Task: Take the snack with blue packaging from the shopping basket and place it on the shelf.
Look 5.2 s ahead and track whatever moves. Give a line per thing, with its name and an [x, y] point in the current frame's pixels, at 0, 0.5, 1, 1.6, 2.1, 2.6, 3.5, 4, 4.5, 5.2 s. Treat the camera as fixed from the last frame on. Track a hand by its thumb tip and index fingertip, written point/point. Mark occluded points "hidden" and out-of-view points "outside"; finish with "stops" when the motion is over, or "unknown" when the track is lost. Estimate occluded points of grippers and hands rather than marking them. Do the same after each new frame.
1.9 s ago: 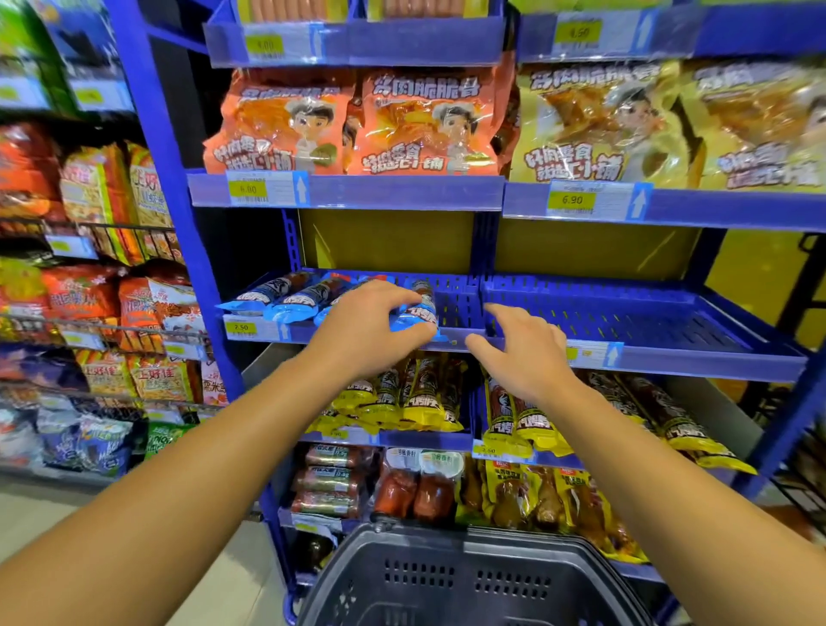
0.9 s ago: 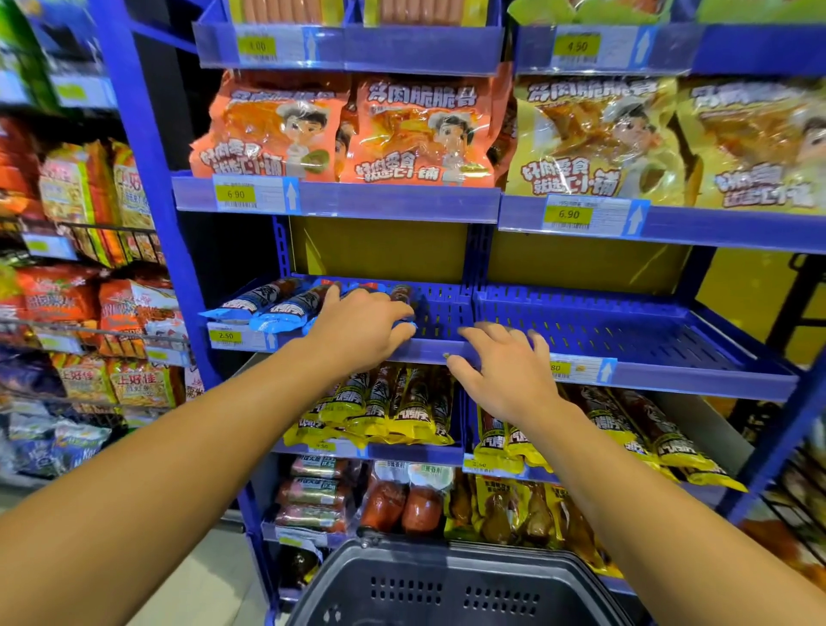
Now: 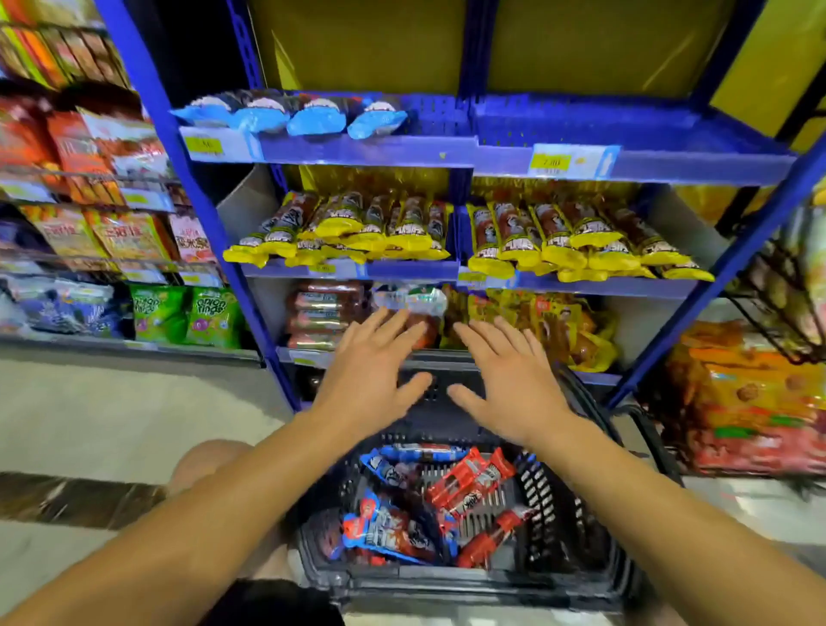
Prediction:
blue snack packet: [403, 506] [403, 506] [403, 506] [433, 491] [468, 459] [479, 458] [492, 499] [504, 480] [504, 445] [486, 302]
blue snack packet: [423, 453] [423, 453] [423, 453] [423, 453] [423, 453] [423, 453] [435, 474] [442, 463] [404, 432] [365, 352]
left hand: [431, 372]/[422, 317] [415, 470]/[406, 435] [418, 493]/[417, 462] [421, 496]/[421, 483] [456, 484]/[449, 470] [466, 496]/[467, 489] [416, 489]/[402, 480] [427, 483]/[424, 466] [395, 418]/[387, 381] [367, 276]/[367, 244]
right hand: [446, 380]/[456, 316] [472, 483]/[483, 433] [457, 514]/[463, 465] [462, 498]/[474, 467] [485, 445]/[491, 439] [468, 471]/[465, 465] [481, 490]/[485, 503] [495, 466]/[496, 471] [493, 465]/[505, 458] [484, 356]/[496, 316]

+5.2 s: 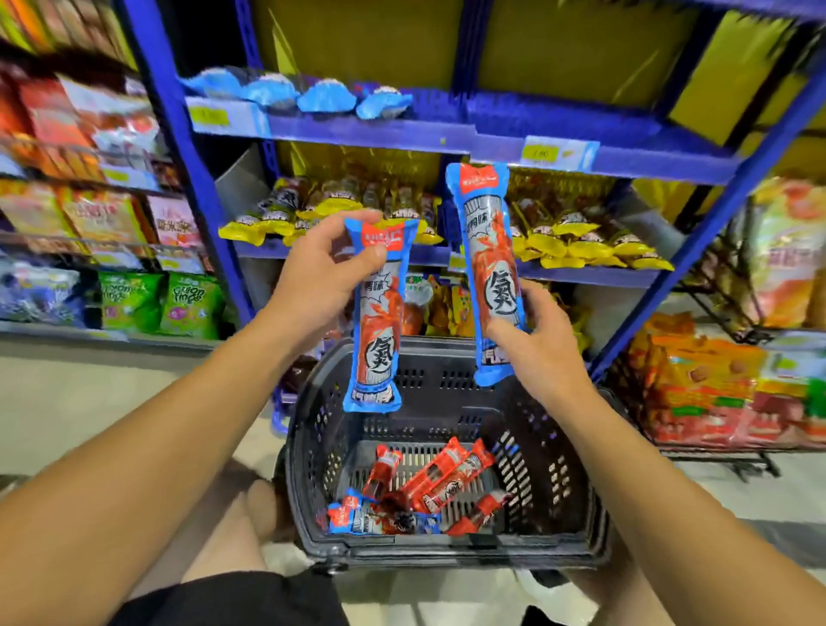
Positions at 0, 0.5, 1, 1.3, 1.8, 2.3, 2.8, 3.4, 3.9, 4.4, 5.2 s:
blue snack packet: [489, 271] [470, 140] [438, 107] [434, 103] stops
blue snack packet: [377, 316] [359, 211] [337, 179] [329, 172] [330, 175] [333, 172] [366, 170] [432, 106] [339, 95] [355, 76] [363, 84]
left hand: [383, 244]/[384, 214] [366, 116]/[359, 69] [332, 79]/[326, 42] [325, 70]/[319, 37] [328, 72]/[320, 36] [332, 64]/[324, 33] [352, 53]/[348, 26] [398, 178]/[385, 117] [327, 113]/[302, 87] [369, 68]/[339, 39] [377, 92]/[347, 60]
right hand: [486, 322]/[495, 288] [465, 156]/[474, 136] [431, 84]/[450, 84] [439, 94]/[446, 72] [444, 110]/[444, 83] [435, 109]/[434, 80] [369, 139]/[367, 118] [423, 83]/[426, 87] [460, 166]/[485, 121] [458, 175]/[486, 122] [456, 184]/[484, 125]

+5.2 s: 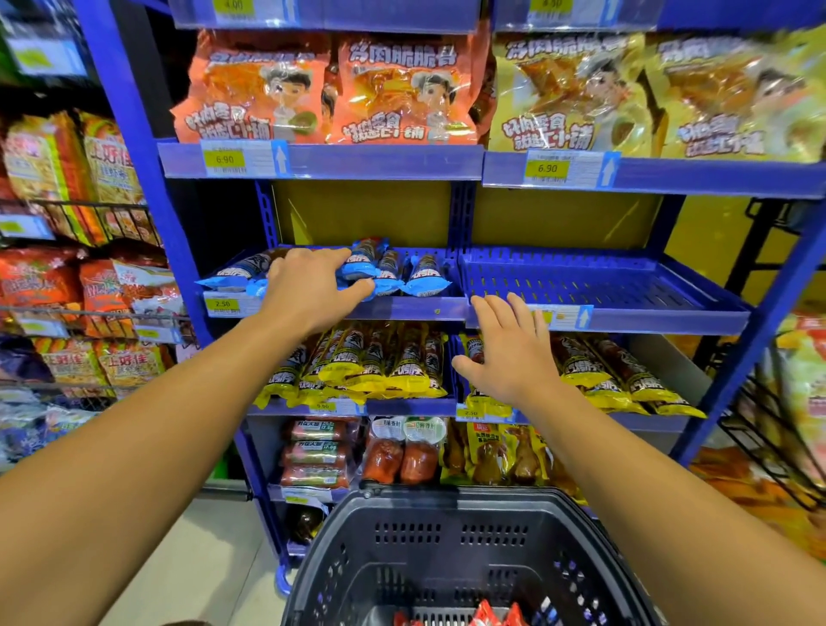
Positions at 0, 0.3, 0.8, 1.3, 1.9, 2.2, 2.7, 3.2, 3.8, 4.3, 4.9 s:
blue snack packet: hidden hidden outside outside outside outside outside [392, 611] outside outside outside
left hand: [371, 279]/[345, 249] [380, 327]/[360, 274] [428, 551]/[412, 485] outside/[396, 621] outside outside outside/[383, 620] [381, 599]/[385, 590] outside/[375, 621] outside [375, 619]/[380, 616]
right hand: [452, 351]/[476, 292] [442, 365]/[461, 302] [443, 570]/[450, 488] outside/[453, 620] outside outside outside outside/[419, 619] outside outside outside

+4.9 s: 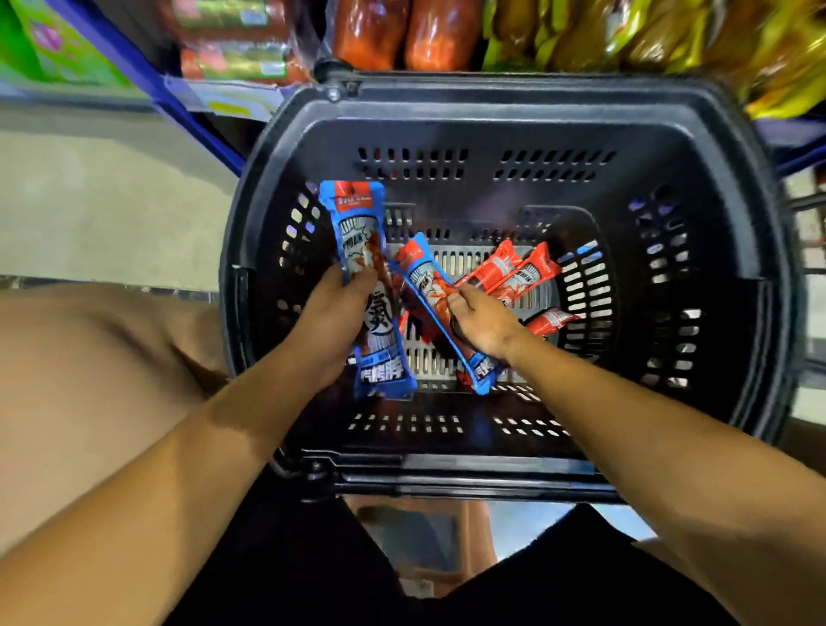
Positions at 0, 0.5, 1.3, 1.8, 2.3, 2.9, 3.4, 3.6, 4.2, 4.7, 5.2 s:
blue snack packet: [369, 287] [428, 323] [437, 313] [291, 74] hidden hidden hidden hidden hidden hidden hidden
blue snack packet: [447, 310] [531, 307] [521, 303] [741, 79] hidden hidden hidden hidden hidden hidden hidden
left hand: [370, 270]/[378, 265] [449, 356]/[462, 319] [443, 402]/[440, 334] [326, 334]/[325, 228] unknown
right hand: [450, 292]/[451, 299] [499, 348]/[521, 308] [492, 392]/[511, 340] [600, 320]/[722, 155] unknown

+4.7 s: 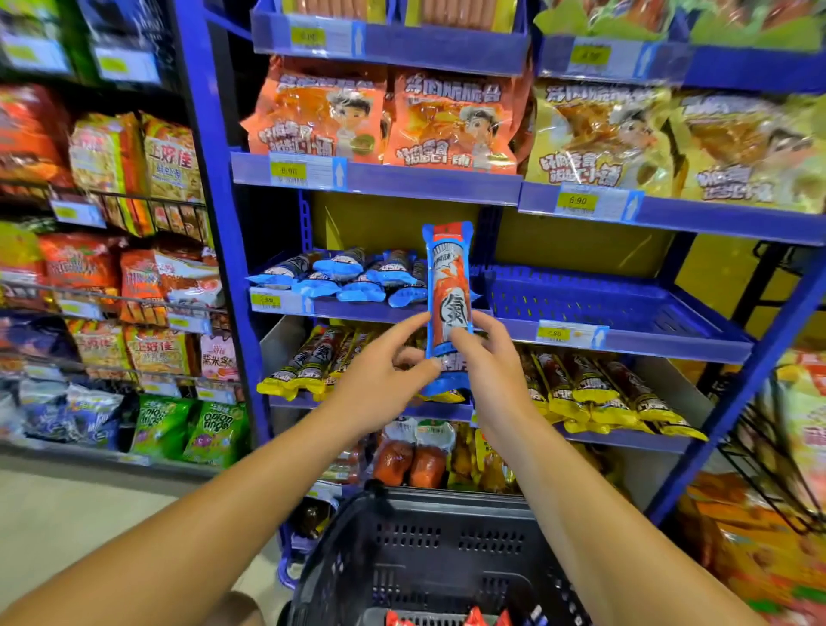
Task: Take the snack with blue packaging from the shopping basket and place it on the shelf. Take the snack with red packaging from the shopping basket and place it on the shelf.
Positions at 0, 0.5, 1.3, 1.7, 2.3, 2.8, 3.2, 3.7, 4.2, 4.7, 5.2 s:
blue snack packet: [448, 305] [444, 285] [432, 270] [432, 270] [436, 288] hidden hidden hidden hidden hidden hidden
red snack packet: outside outside outside outside outside outside outside outside outside outside [421, 604]
left hand: [439, 358]/[435, 310] [440, 298]/[434, 285] [374, 282]/[367, 238] [380, 300]/[374, 253] [452, 528]/[449, 465] outside/[442, 625] outside outside outside/[430, 624] [412, 570]/[414, 577] outside
right hand: [451, 326]/[458, 311] [449, 328]/[455, 284] [445, 283]/[452, 262] [448, 283]/[457, 265] [454, 537]/[467, 475] outside outside outside outside outside outside

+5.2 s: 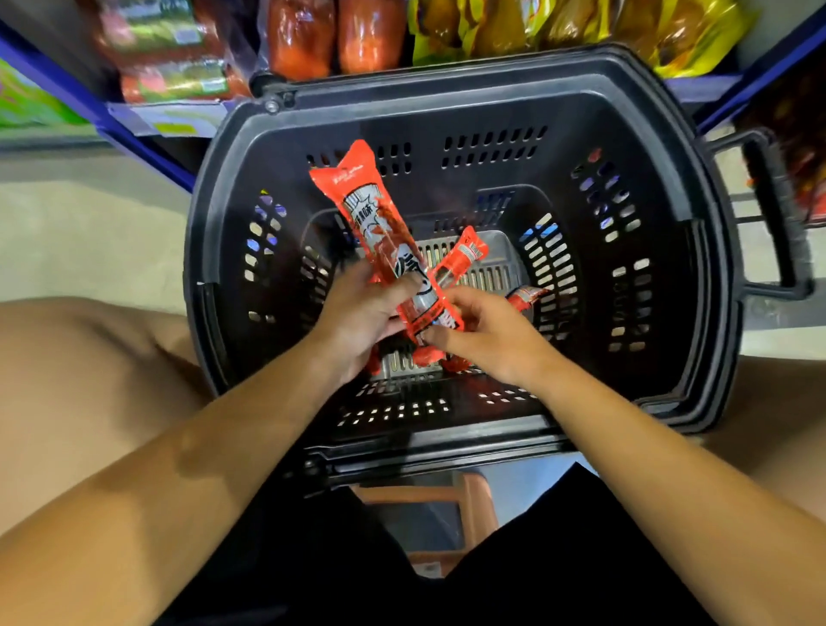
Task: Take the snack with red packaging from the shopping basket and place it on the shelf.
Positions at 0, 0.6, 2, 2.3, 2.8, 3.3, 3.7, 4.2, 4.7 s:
red snack packet: [390, 245] [381, 274] [352, 271] [350, 274] [356, 247] [326, 224] [306, 214] hidden hidden
red snack packet: [497, 323] [490, 326] [466, 311] [462, 323] [434, 319] [416, 325] [492, 248] hidden hidden
left hand: [423, 278]/[418, 267] [405, 297]/[410, 290] [364, 297]/[377, 280] [366, 301]/[378, 286] [358, 287]/[385, 262] [340, 266]/[361, 240] [338, 289]/[353, 252] unknown
right hand: [421, 334]/[417, 308] [490, 310]/[503, 322] [469, 320]/[442, 271] [464, 325]/[456, 259] [435, 360]/[428, 291] [436, 385]/[423, 340] [506, 354]/[494, 309] unknown

